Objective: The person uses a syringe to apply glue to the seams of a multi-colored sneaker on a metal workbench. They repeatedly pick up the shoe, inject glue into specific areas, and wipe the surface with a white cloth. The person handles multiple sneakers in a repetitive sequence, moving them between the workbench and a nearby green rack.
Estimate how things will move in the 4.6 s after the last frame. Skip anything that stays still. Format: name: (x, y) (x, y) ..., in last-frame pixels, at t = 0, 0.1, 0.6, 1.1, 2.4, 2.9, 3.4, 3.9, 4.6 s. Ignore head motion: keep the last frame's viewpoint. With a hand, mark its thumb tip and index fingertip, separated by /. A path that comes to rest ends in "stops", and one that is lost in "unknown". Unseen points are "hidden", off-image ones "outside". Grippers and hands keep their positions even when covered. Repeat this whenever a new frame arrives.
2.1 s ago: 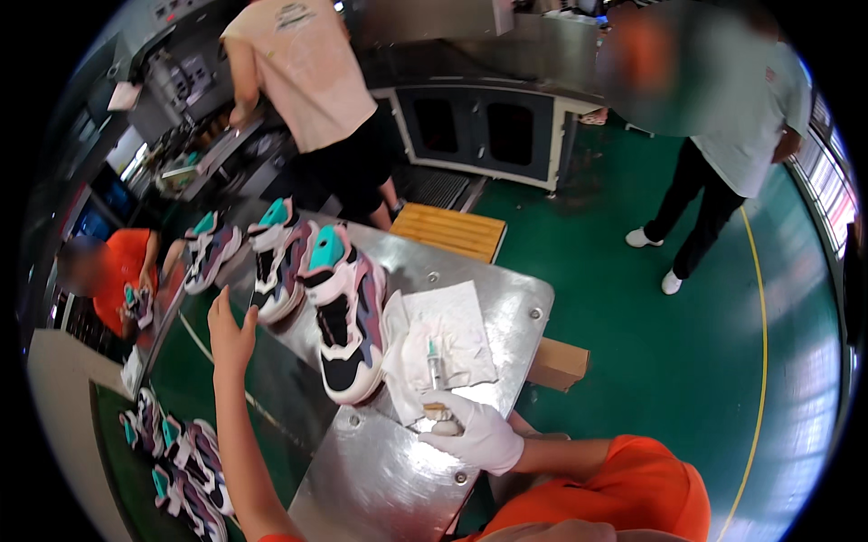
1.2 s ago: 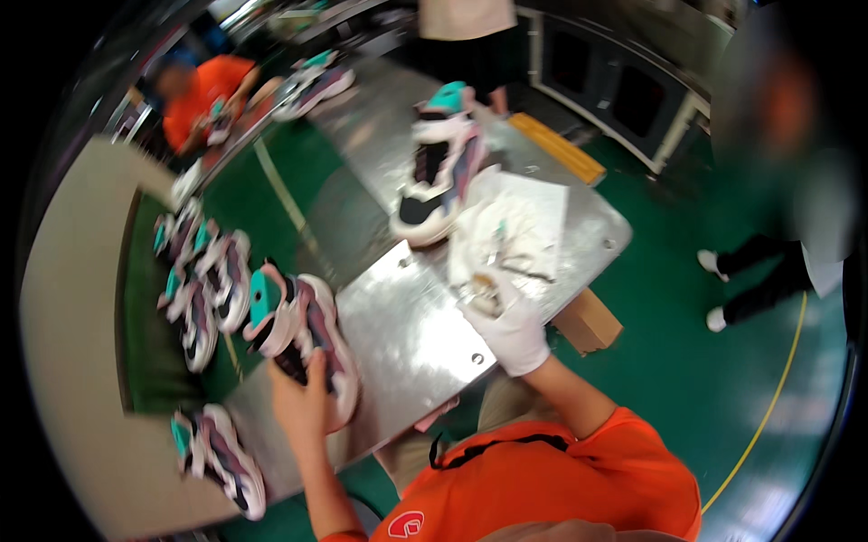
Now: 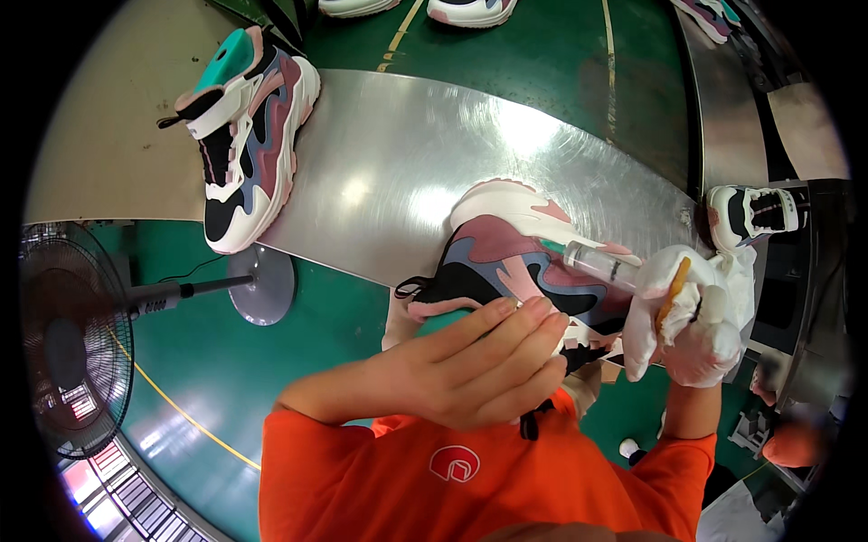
multi-colored sneaker on teal last: (522, 264) (517, 264) (516, 263) (531, 267) (578, 278) (597, 291) (592, 291) (570, 280) (574, 282)
glue syringe with white cloth wad: (606, 267) (600, 265) (604, 265) (624, 271) (686, 303) (695, 315) (723, 210) (677, 159) (765, 297)
left hand: (534, 366)/(545, 359) (536, 366)/(546, 359) (540, 371)/(549, 360) (539, 363)/(549, 360) (524, 344)/(538, 346) (516, 337)/(533, 340) (517, 338)/(533, 342) (528, 349)/(541, 351) (527, 353)/(539, 356)
right hand: (714, 348)/(636, 280) (711, 348)/(635, 276) (701, 342)/(643, 286) (714, 335)/(671, 299) (741, 320)/(722, 331) (745, 323)/(720, 344) (684, 293)/(707, 223) (624, 269)/(660, 181) (726, 334)/(756, 301)

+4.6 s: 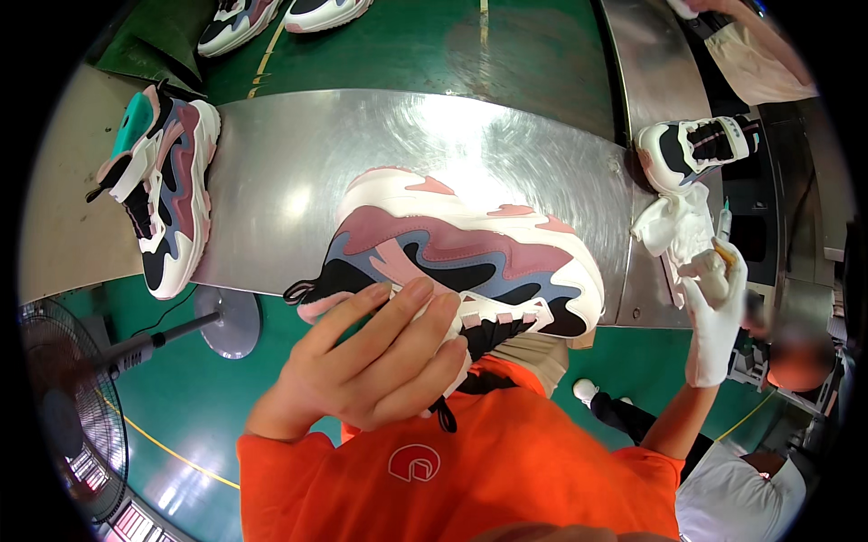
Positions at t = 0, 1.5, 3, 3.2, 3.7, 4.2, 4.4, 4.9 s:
multi-colored sneaker on teal last: (454, 260) (450, 252) (450, 250) (458, 258) (482, 267) (485, 277) (489, 282) (504, 267)
glue syringe with white cloth wad: (723, 233) (717, 193) (596, 256) (614, 258) (635, 292) (640, 308) (641, 319) (621, 321)
left hand: (433, 343)/(442, 344) (432, 338)/(446, 341) (435, 334)/(443, 339) (428, 339)/(440, 334) (423, 331)/(431, 320) (457, 350)/(442, 342) (464, 351)/(449, 342) (463, 339)/(464, 306)
right hand: (684, 281)/(713, 240) (669, 290)/(707, 221) (679, 301)/(637, 263) (691, 303)/(650, 272) (696, 340)/(650, 301) (686, 366)/(646, 320) (679, 373)/(642, 327) (612, 406)/(619, 343)

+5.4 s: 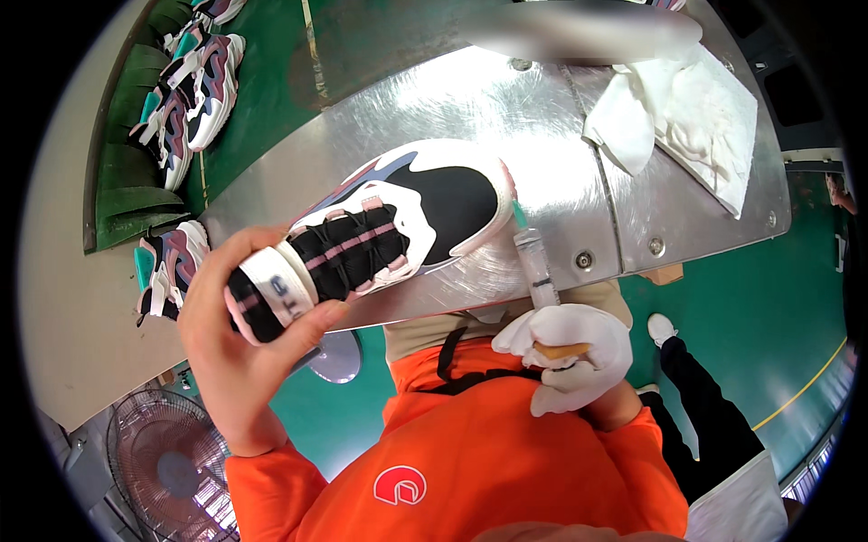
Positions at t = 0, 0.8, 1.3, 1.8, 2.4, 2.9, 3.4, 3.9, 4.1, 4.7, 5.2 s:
multi-colored sneaker on teal last: (380, 228) (361, 222) (284, 317) (306, 245) (318, 232) (327, 237) (341, 231) (353, 217) (357, 213) (354, 188) (341, 215)
glue syringe with white cloth wad: (536, 268) (534, 260) (152, 282) (350, 134) (416, 180) (484, 235) (527, 266) (536, 252) (548, 244) (536, 226) (520, 220)
left hand: (334, 305)/(273, 243) (500, 197)/(490, 174) (147, 281)/(166, 142) (159, 187)/(198, 109) (147, 178)/(186, 102) (150, 182)/(189, 108) (164, 160)/(202, 107) (193, 134)/(235, 119) (206, 127)/(245, 129) (250, 147)/(272, 161) (252, 238)/(240, 211)
right hand: (515, 416)/(525, 349) (519, 373)/(531, 298) (406, 541)/(261, 386) (516, 268)/(446, 147) (571, 317)/(477, 188) (597, 317)/(531, 271) (612, 388)/(568, 291) (613, 351)/(575, 283) (609, 345)/(583, 275) (581, 325)/(559, 256) (559, 349)/(544, 251)

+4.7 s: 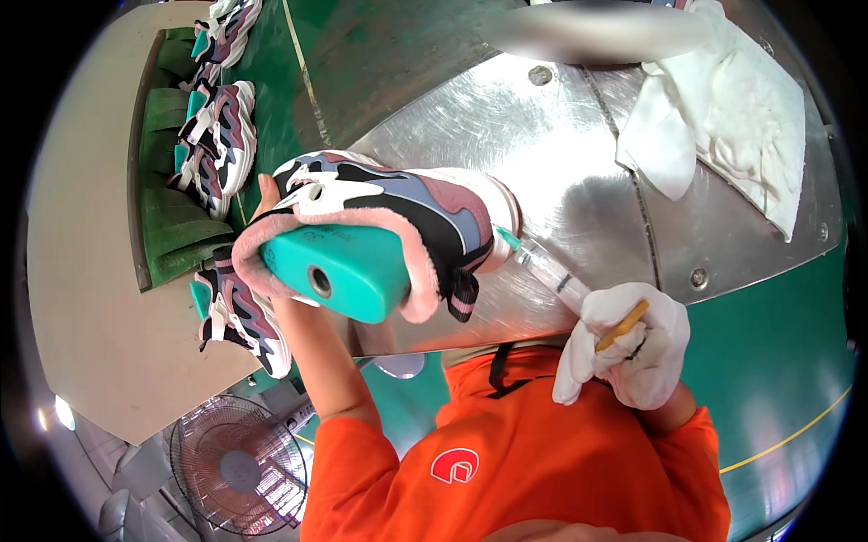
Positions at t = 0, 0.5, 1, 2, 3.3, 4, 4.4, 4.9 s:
multi-colored sneaker on teal last: (380, 230) (376, 249) (397, 274) (399, 286) (464, 289) (379, 319) (383, 296) (373, 345)
glue syringe with white cloth wad: (553, 275) (534, 273) (535, 272) (523, 283) (508, 318) (623, 263) (608, 234) (464, 262)
left hand: (273, 204)/(299, 210) (294, 279)/(281, 251) (329, 343)/(335, 319) (351, 371)/(377, 349) (461, 428)/(478, 392) (354, 357)/(301, 296) (332, 343)/(299, 246) (340, 400)/(275, 280)
right hand: (596, 380)/(577, 308) (568, 406)/(557, 308) (565, 417)/(554, 311) (537, 408)/(531, 319) (544, 420)/(525, 346) (580, 414)/(629, 293) (540, 371)/(589, 235) (466, 390)/(483, 278)

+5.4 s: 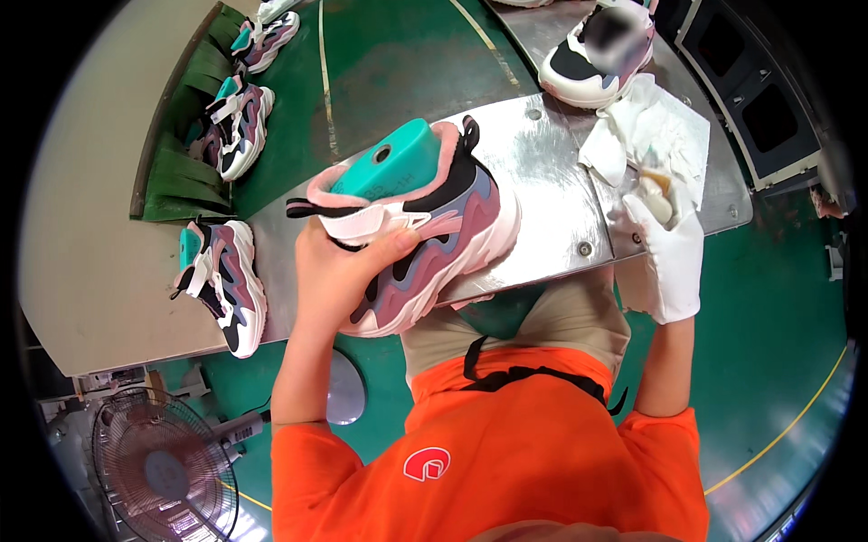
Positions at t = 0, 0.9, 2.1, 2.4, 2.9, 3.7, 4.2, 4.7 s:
multi-colored sneaker on teal last: (414, 230) (417, 231) (405, 262) (410, 307) (393, 326) (368, 249) (394, 210) (407, 221)
glue syringe with white cloth wad: (647, 160) (535, 233) outside (635, 131) (582, 169) (652, 101) (620, 111) (537, 28)
left hand: (410, 234)/(379, 199) (425, 238)/(390, 196) (397, 310)/(331, 268) (395, 343)/(339, 295) (387, 370)/(306, 318) (343, 261)/(310, 231) (367, 217)/(344, 184) (401, 245)/(356, 199)
right hand: (626, 207)/(645, 168) (543, 325)/(545, 257) (648, 88)/(672, 9) (558, 247)/(599, 145) (507, 307)/(535, 224) (573, 187)/(615, 119) (593, 182)/(606, 151) (506, 120)/(510, 80)

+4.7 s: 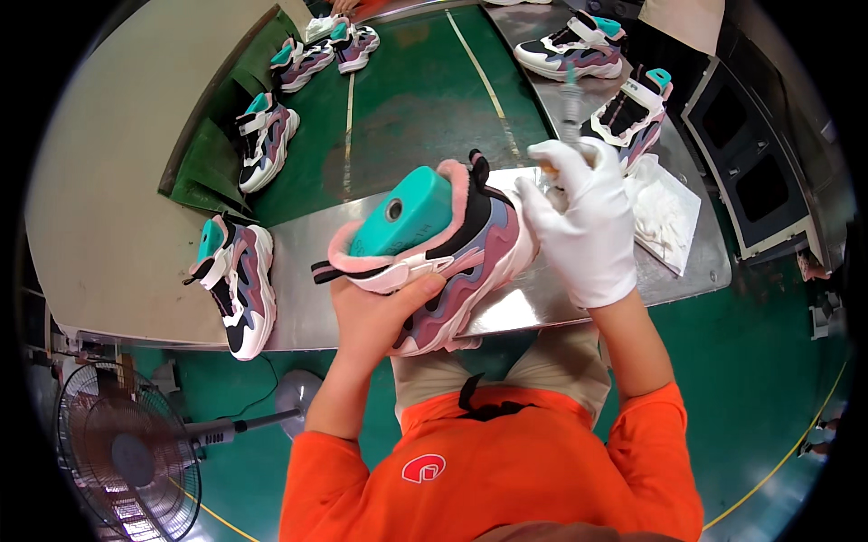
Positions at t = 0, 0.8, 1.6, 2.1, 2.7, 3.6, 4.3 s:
multi-colored sneaker on teal last: (437, 257) (341, 123) (330, 127) (323, 129) stops
multi-colored sneaker on teal last: (570, 50) (570, 50) (577, 56) (564, 97) (486, 239) (429, 263) (412, 275)
glue syringe with white cloth wad: (571, 115) (665, 234) (638, 237) (637, 225) (653, 234) (619, 280) (528, 214)
left hand: (434, 275)/(396, 230) (349, 92)/(343, 90) (562, 64)/(551, 53) (574, 120)/(531, 97) (466, 238)/(499, 161) (482, 183)/(465, 175) (406, 228)/(420, 169)
right hand: (534, 186)/(543, 154) (622, 257)/(649, 241) (596, 267)/(613, 252) (599, 245)/(623, 227) (617, 264)/(636, 240) (618, 306)/(621, 287) (703, 337)/(616, 245)

